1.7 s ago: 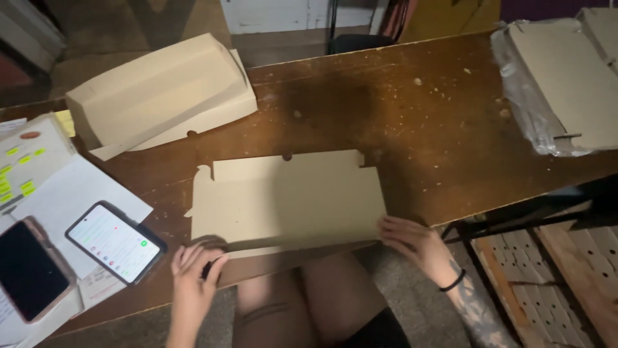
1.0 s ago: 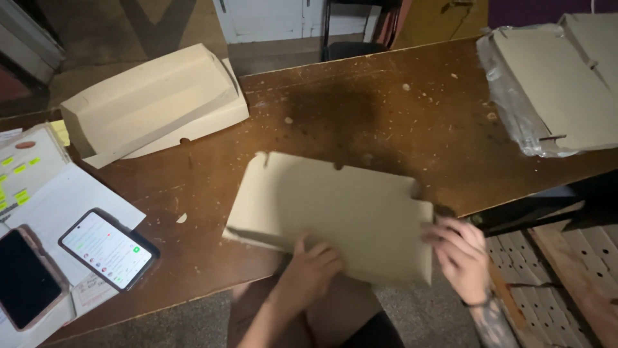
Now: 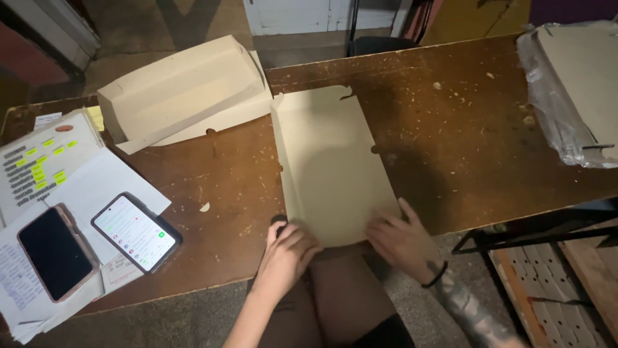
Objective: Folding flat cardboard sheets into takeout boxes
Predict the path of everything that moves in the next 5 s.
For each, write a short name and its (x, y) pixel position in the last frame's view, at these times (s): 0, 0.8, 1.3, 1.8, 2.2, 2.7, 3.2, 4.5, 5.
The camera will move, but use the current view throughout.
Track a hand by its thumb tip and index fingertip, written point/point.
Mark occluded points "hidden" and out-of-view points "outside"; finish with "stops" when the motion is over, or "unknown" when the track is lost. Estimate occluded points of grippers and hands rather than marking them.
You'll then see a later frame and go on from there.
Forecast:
brown cardboard box lid with thumb notches: (330, 166) (343, 169) (345, 198) (327, 199) (323, 201) (342, 192) (342, 171) (336, 164) (337, 167)
left hand: (321, 248)/(316, 247) (344, 257)/(340, 254) (378, 271)/(372, 271) (385, 250)/(380, 253) (386, 249)/(379, 252) (314, 248)/(320, 235) (363, 281)/(368, 251) (360, 232)/(354, 234) (341, 240)/(343, 232)
right hand: (370, 241)/(366, 233) (364, 254)/(360, 236) (413, 280)/(417, 280) (416, 265)/(414, 264) (407, 260)/(405, 254) (434, 226)/(435, 215) (373, 265)/(368, 248) (378, 241)/(379, 243) (388, 236)/(389, 234)

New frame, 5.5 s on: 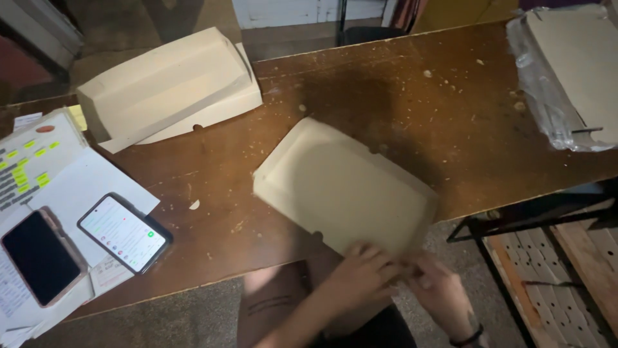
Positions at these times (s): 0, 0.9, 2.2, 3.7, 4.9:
brown cardboard box lid with thumb notches: (346, 191) (310, 196) (331, 167) (304, 159) (292, 215)
left hand: (392, 281)/(393, 271) (373, 216)/(363, 220) (291, 233)/(291, 238) (322, 230)/(318, 234) (174, 287)/(174, 281)
right hand: (406, 275)/(403, 260) (410, 223)/(406, 222) (350, 235)/(348, 212) (330, 236)/(330, 242) (360, 192)/(364, 168)

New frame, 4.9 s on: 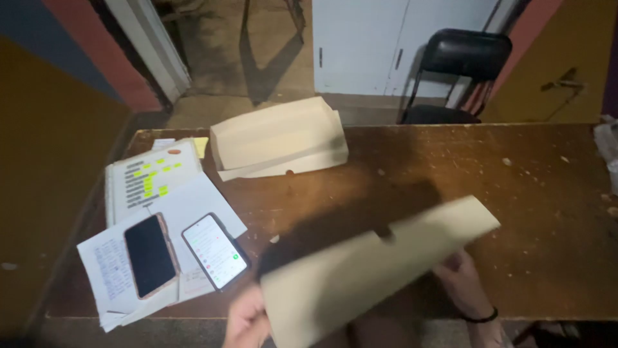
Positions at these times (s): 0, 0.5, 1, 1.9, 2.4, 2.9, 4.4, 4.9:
brown cardboard box lid with thumb notches: (372, 271) (288, 148) (277, 124) (344, 204) (374, 236) (372, 218) (384, 268) (369, 250)
left hand: (274, 311)/(268, 306) (232, 179)/(194, 152) (225, 130)/(210, 125) (275, 212)/(270, 206) (309, 253)/(279, 225) (302, 249)/(305, 211) (329, 310)/(310, 269) (421, 314)/(396, 285)
right hand: (434, 264)/(438, 241) (354, 128)/(369, 125) (324, 104)/(339, 104) (412, 212)/(405, 201) (451, 243)/(463, 212) (436, 214)/(440, 200) (468, 316)/(473, 290) (442, 317)/(452, 293)

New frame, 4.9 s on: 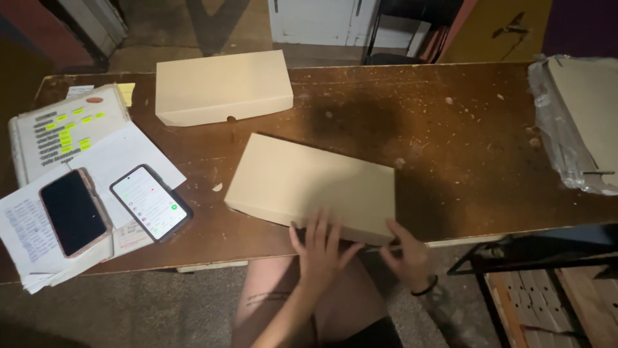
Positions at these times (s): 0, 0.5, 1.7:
brown cardboard box lid with thumb notches: (314, 189) (308, 189) (348, 192)
left hand: (361, 242)/(336, 218) (352, 239)/(345, 218) (274, 224)/(259, 202)
right hand: (383, 245)/(391, 223) (378, 244)/(383, 225) (299, 224)/(287, 196)

